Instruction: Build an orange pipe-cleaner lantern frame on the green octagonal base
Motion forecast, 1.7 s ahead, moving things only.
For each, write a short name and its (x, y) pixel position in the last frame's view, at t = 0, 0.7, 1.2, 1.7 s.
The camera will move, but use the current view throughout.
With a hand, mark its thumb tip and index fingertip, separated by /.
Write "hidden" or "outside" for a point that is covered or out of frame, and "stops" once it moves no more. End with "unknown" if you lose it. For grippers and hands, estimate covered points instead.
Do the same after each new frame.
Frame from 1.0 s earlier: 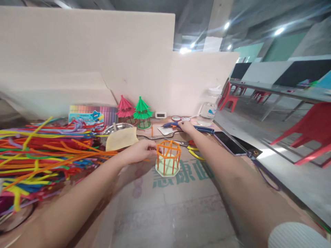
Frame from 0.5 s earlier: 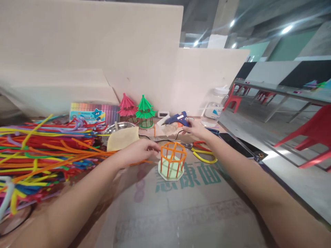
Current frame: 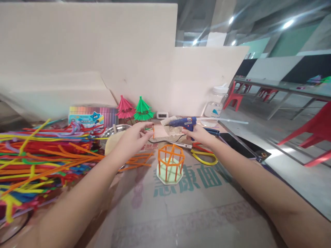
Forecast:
blue hot glue gun: (185, 123) (197, 117) (201, 115) hidden
small white paper square: (161, 131) (166, 124) (169, 131) (169, 131)
left hand: (153, 132)/(154, 125) (163, 125)/(161, 123) (162, 131)/(160, 134) (169, 147)/(170, 152)
right hand: (180, 131)/(186, 134) (190, 126)/(189, 129) (204, 119)/(195, 125) unknown

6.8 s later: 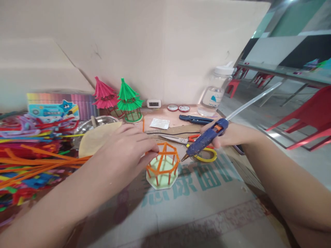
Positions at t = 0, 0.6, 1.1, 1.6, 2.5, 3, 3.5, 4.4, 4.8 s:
blue hot glue gun: (206, 139) (192, 114) (168, 115) (169, 116) stops
left hand: (156, 152)/(157, 154) (153, 145)/(156, 147) (151, 185)/(147, 141) (161, 185)/(159, 154) (160, 182)/(158, 150) (160, 184)/(160, 152) (153, 191)/(157, 154) (171, 154)/(172, 155) (171, 156)/(170, 160)
right hand: (210, 148)/(204, 143) (188, 117)/(186, 122) (167, 118)/(169, 118) (173, 122)/(174, 116) (191, 159)/(185, 158) (188, 159)/(183, 162) (185, 158)/(182, 154) (175, 165)/(174, 172) (175, 166)/(174, 172)

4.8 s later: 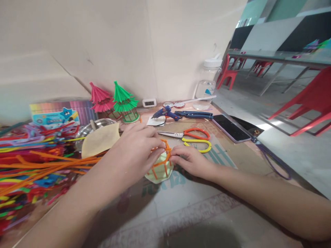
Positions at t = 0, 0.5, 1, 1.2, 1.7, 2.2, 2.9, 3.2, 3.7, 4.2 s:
orange pipe-cleaner lantern frame on green base: (159, 163) (159, 163) (157, 161) (156, 160) (160, 153) (161, 154) (160, 153) (160, 150) (165, 147) (173, 160)
left hand: (163, 149)/(163, 152) (163, 150)/(161, 155) (154, 140)/(158, 141) (147, 140)/(146, 143) (153, 147)/(159, 155) (156, 149)/(157, 156) (153, 146)/(158, 145) (114, 124)/(123, 129) (133, 123)/(143, 120) (132, 147)/(144, 143)
right hand: (169, 158)/(169, 164) (169, 158)/(170, 165) (169, 158)/(168, 163) (171, 157)/(167, 160) (174, 157)/(171, 159) (173, 159)/(171, 160) (173, 157)/(171, 159) (173, 150)/(170, 152) (175, 148)/(172, 151) (183, 159)/(182, 159)

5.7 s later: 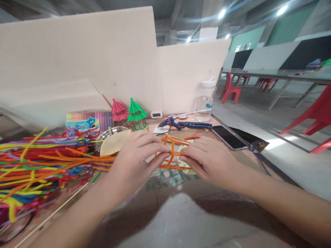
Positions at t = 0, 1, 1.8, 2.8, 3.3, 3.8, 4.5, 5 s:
orange pipe-cleaner lantern frame on green base: (173, 153) (175, 151) (168, 160) (168, 157) stops
left hand: (167, 152)/(169, 153) (163, 152)/(170, 154) (134, 125)/(129, 144) (164, 152)/(168, 152) (157, 141)/(160, 145) (164, 143)/(157, 154) (167, 152)/(166, 152) (166, 154)/(165, 154)
right hand: (183, 156)/(186, 161) (183, 156)/(185, 159) (181, 152)/(178, 157) (181, 155)/(177, 157) (181, 155)/(177, 156) (177, 160)/(177, 161) stops

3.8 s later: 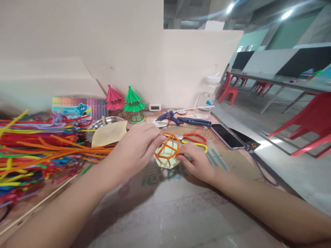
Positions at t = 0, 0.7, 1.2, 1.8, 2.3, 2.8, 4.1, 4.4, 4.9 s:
left hand: (166, 138)/(157, 148) (167, 147)/(166, 147) (166, 149)/(165, 149) (154, 128)/(157, 135) (162, 132)/(162, 140) (164, 140)/(160, 141) (169, 146)/(161, 148) (168, 145)/(167, 146) (175, 151)/(183, 148)
right hand: (176, 156)/(176, 157) (175, 159)/(174, 160) (176, 158)/(174, 158) (176, 155)/(175, 156) (178, 145)/(177, 149) (177, 146)/(176, 149) (177, 146)/(176, 151) (177, 146)/(175, 150) (184, 140)/(177, 136)

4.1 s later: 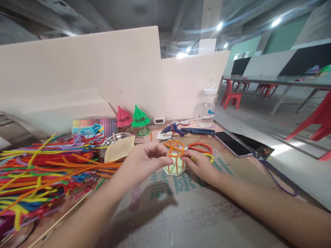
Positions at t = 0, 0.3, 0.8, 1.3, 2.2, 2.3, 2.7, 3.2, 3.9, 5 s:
orange pipe-cleaner lantern frame on green base: (174, 158) (174, 158) (175, 156) (174, 156) (174, 157) (174, 157) (174, 156) (176, 164) (171, 167) (172, 166)
left hand: (173, 158)/(166, 160) (172, 157)/(172, 158) (179, 163)/(187, 159) (182, 170)/(188, 159) (145, 137)/(147, 142) (147, 138)/(148, 142) (145, 137)/(146, 143) (156, 140)/(151, 145) (169, 153)/(174, 151) (171, 156)/(177, 151)
right hand: (183, 157)/(182, 161) (182, 157)/(182, 161) (186, 151)/(181, 148) (190, 151)/(189, 156) (195, 139)/(194, 143) (190, 147)/(191, 152) (184, 157)/(183, 162) (188, 158)/(183, 162) (182, 164)/(179, 166) (182, 164)/(179, 167)

